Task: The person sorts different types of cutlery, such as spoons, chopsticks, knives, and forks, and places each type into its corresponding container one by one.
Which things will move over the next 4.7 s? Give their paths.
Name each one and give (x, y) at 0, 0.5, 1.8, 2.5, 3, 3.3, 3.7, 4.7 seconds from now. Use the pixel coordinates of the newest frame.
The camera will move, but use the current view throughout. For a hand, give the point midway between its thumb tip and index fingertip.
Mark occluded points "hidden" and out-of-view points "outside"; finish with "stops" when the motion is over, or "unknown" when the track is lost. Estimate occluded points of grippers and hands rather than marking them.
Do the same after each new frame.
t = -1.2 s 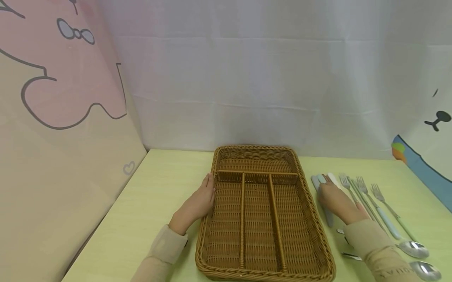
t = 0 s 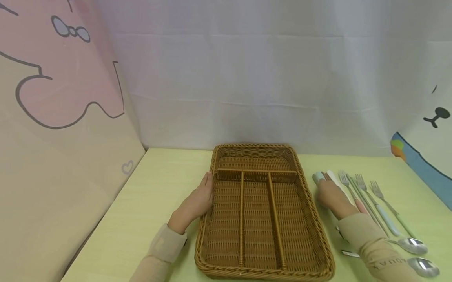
grey-blue plastic knife: (325, 199) (327, 194) (306, 192) (297, 205) (297, 209) (295, 212) (291, 213) (291, 214)
right hand: (321, 190) (324, 183) (300, 189) (289, 201) (288, 209) (288, 209) (284, 210) (290, 196)

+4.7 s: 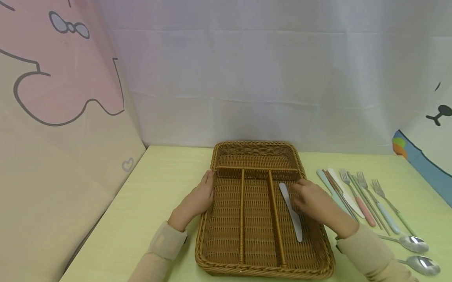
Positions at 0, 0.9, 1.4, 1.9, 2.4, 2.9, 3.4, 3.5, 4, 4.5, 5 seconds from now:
mint green plastic knife: (335, 195) (335, 195) (335, 195) (335, 195) (335, 195) (334, 196) (336, 196) (336, 196) (335, 193) (329, 187) (319, 187)
right hand: (291, 194) (317, 182) (328, 187) (329, 187) (329, 187) (327, 181) (329, 182) (330, 183) (330, 184) (325, 182) (316, 184)

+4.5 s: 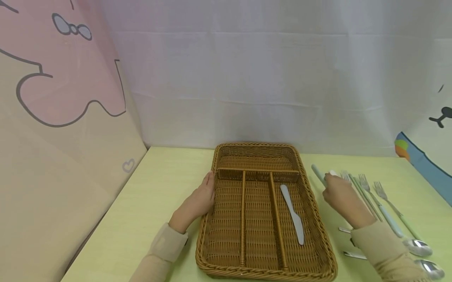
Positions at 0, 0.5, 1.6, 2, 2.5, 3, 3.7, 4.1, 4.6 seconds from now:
mint green plastic knife: (331, 189) (321, 189) (299, 204) (295, 211) (292, 215) (290, 217) stops
right hand: (326, 184) (317, 186) (292, 201) (288, 204) (286, 210) (283, 214) (283, 211) (288, 203) (299, 192)

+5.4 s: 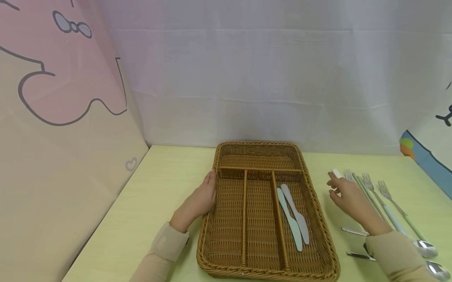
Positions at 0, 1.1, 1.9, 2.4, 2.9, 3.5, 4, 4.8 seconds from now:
brown-handled metal chopstick: (347, 201) (347, 202) (343, 203) (343, 200) (341, 195) (331, 189) (313, 189) (289, 205)
right hand: (328, 188) (345, 198) (342, 201) (342, 201) (340, 197) (329, 191) (312, 192) (289, 202)

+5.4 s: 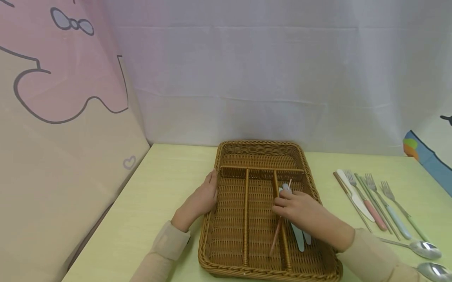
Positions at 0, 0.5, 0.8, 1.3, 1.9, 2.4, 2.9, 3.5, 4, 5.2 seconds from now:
right hand: (278, 212) (270, 214) (272, 215) (271, 214) (273, 218) (274, 214) (282, 204) (306, 183) (328, 183) (345, 194)

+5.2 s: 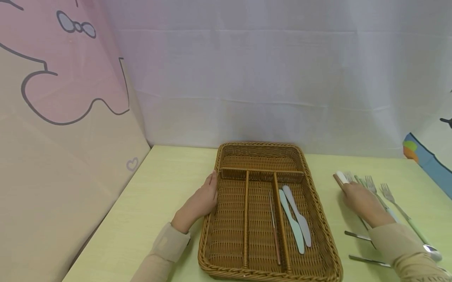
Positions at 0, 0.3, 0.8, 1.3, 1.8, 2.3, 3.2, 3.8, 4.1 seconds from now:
brown-handled metal chopstick: (352, 204) (351, 204) (349, 203) (347, 201) (342, 195) (336, 188) (314, 185) (302, 191) (294, 194)
right hand: (345, 195) (344, 197) (341, 196) (340, 195) (334, 190) (326, 185) (308, 187) (292, 193) (286, 197)

